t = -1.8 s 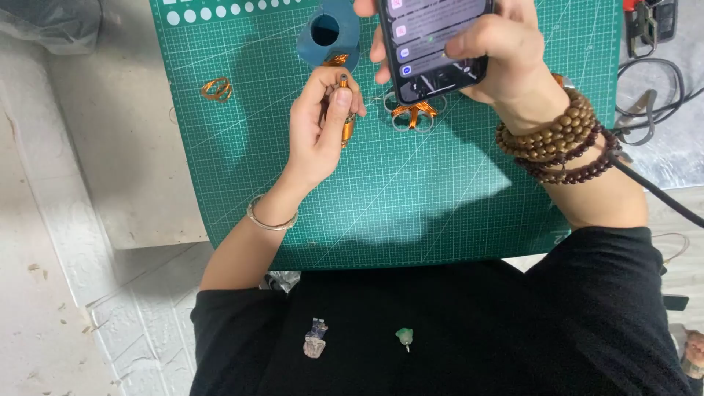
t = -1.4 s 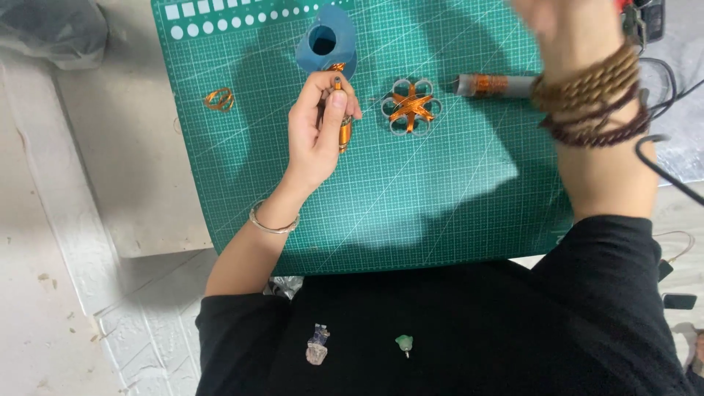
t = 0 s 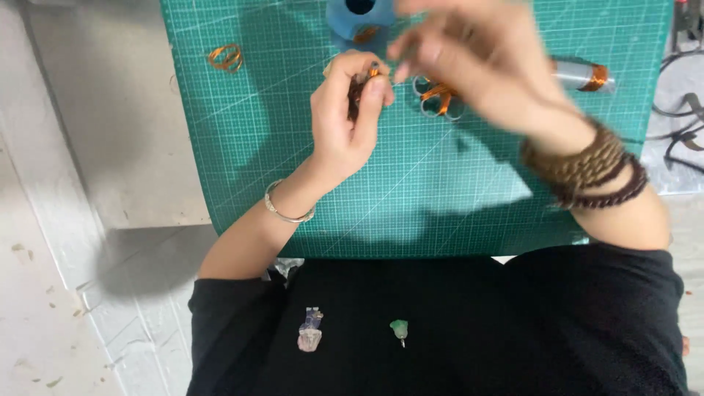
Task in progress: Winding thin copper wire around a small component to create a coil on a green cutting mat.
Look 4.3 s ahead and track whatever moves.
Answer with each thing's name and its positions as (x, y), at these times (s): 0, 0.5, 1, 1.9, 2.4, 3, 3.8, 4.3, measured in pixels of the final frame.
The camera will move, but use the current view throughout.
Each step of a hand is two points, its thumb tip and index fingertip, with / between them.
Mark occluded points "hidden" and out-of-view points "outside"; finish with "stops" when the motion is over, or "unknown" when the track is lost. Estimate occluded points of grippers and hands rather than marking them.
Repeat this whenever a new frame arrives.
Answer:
small tapered component with copper coils: (363, 91) (370, 100) (369, 105) (376, 98) (386, 95) (381, 90) (382, 104) (376, 110)
left hand: (375, 81)/(383, 82) (387, 93)/(397, 74) (387, 95)/(385, 97) (394, 86)/(390, 81) (379, 78)/(403, 89) (397, 85)/(406, 75) (384, 85)/(390, 105) (377, 97)/(387, 111)
right hand: (431, 35)/(415, 27) (406, 80)/(402, 79) (402, 98)/(394, 92) (417, 85)/(402, 82) (423, 84)/(402, 74) (425, 82)/(409, 77) (414, 96)/(402, 86) (410, 104)/(398, 96)

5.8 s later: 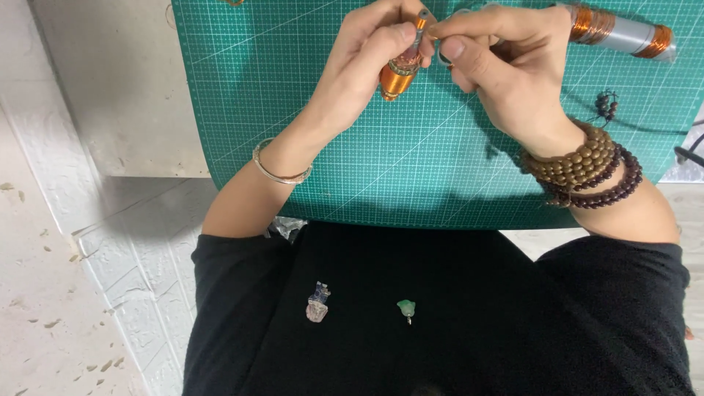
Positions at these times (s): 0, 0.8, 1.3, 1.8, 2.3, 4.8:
small tapered component with copper coils: (405, 62) (409, 62) (401, 30) (435, 43) (444, 57) (435, 48)
thin copper wire strand: (433, 34) (437, 31) (444, 24) hidden hidden hidden
left hand: (412, 31)/(425, 46) (414, 29)/(430, 41) (430, 25)/(432, 12) (443, 42)/(438, 16) (450, 56)/(441, 35) (429, 30)/(438, 17)
right hand: (446, 38)/(430, 32) (450, 36)/(434, 27) (457, 28)/(447, 23) (444, 32)/(454, 40) (456, 28)/(464, 21) (459, 36)/(463, 53)

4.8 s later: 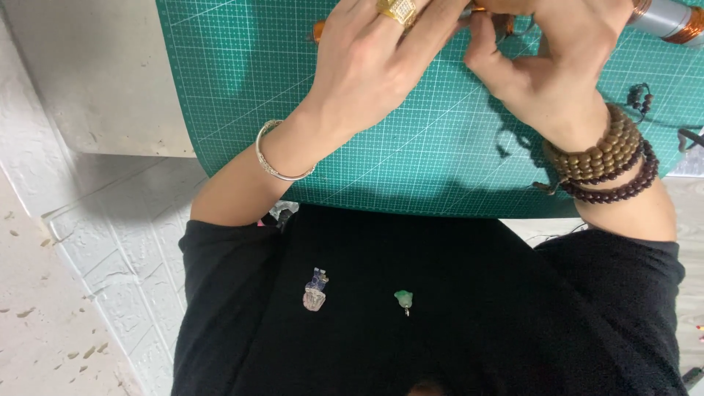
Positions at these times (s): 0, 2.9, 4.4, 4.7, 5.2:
small tapered component with copper coils: (458, 18) hidden (418, 48) stops
right hand: (486, 5)/(487, 26) outside/(505, 6) (470, 27)/(462, 22) (472, 25)/(464, 21) (470, 33)/(453, 32)

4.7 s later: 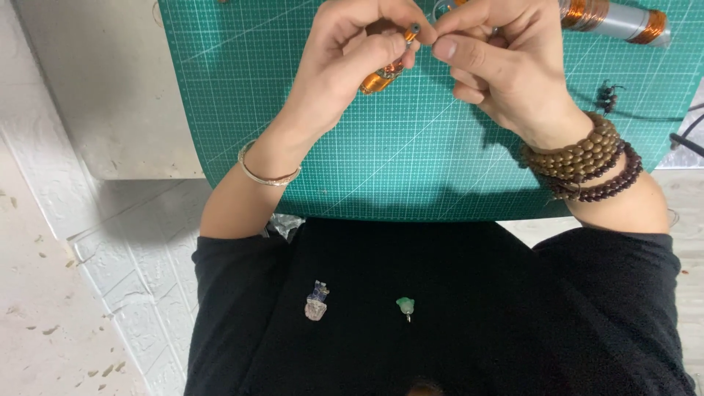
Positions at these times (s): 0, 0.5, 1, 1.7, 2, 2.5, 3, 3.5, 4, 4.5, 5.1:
small tapered component with copper coils: (389, 64) (389, 66) (407, 33) (402, 25) (405, 26) (404, 56) (401, 52) (402, 50) (398, 55) (405, 69) (404, 73)
thin copper wire strand: (429, 43) (424, 52) (431, 29) (440, 16) (438, 15) (433, 29) (433, 42) (430, 45) (425, 51) (442, 35) (441, 38)
left hand: (402, 39)/(427, 40) (399, 52)/(422, 56) (420, 24)/(442, 0) (434, 21)/outside (417, 15)/outside (417, 30)/(431, 8) (426, 46)/(429, 31) (423, 45)/(426, 37) (423, 47)/(425, 42) (431, 59)/(430, 45) (431, 67)/(423, 44)
right hand: (438, 42)/(430, 39) (434, 49)/(421, 49) (441, 31)/(429, 28) (447, 19)/(431, 14) (448, 18)/(433, 13) (444, 37)/(431, 25) (438, 48)/(433, 40) (438, 53)/(430, 44) (434, 51)/(428, 45) (454, 25)/(447, 30) (456, 28)/(450, 31)

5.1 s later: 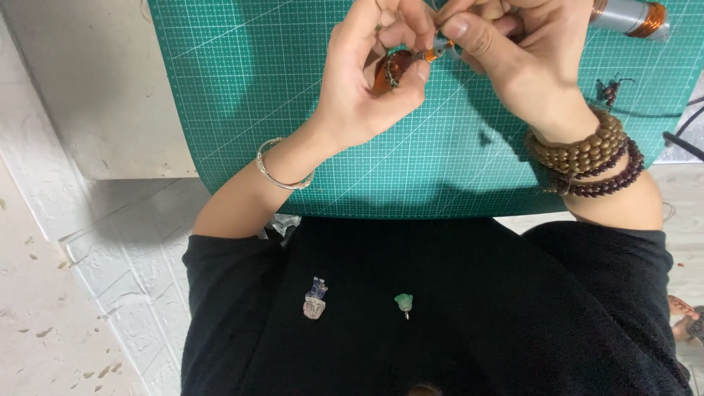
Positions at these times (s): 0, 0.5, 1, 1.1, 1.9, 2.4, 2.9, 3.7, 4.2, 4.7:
small tapered component with copper coils: (399, 67) (397, 63) (394, 48) (395, 50) (404, 64) (405, 56) (398, 38) (395, 29) (393, 19) (393, 16)
thin copper wire strand: (438, 31) (440, 30) (426, 32) (427, 35) (436, 26) (434, 21) (437, 26) (432, 28) (434, 9) hidden
left hand: (428, 60)/(419, 37) (424, 50)/(426, 22) (411, 42)/(416, 8) (405, 37)/(418, 3) (423, 28)/(434, 49) (410, 22)/(434, 31) (423, 37)/(413, 46) (413, 26)/(428, 15) (408, 19)/outside (412, 10)/outside
right hand: (453, 21)/(446, 24) (457, 19)/(456, 22) (444, 27)/(437, 28) (442, 30)/(433, 29) (450, 21)/(466, 42) (447, 20)/(446, 30) (450, 25)/(446, 26) (446, 26)/(437, 26) outside/(446, 11) (449, 9)/(458, 2)

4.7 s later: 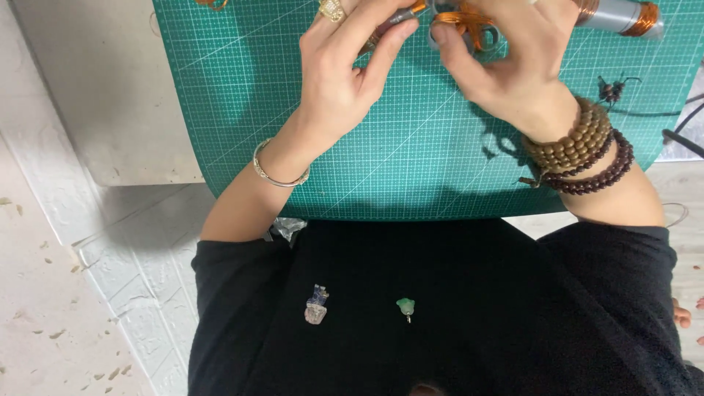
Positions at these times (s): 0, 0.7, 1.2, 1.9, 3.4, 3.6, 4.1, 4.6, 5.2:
small tapered component with copper coils: (389, 24) (410, 29) (412, 32) (411, 35) (412, 39) (410, 43) (374, 21) (377, 23) (383, 55)
left hand: (408, 18)/outside (413, 28)/outside (415, 24)/(422, 19) (417, 30)/(420, 23) (417, 35)/(420, 33) (416, 36)/(421, 32) (407, 14)/(406, 5) (408, 18)/outside (416, 45)/(420, 18)
right hand: (443, 16)/(452, 10) (436, 17)/(438, 17) (430, 26)/(434, 21) (435, 28)/(439, 25) (429, 36)/(438, 44) (429, 35)/(448, 48) (434, 7)/outside (440, 8)/(420, 12) (448, 10)/(476, 43)

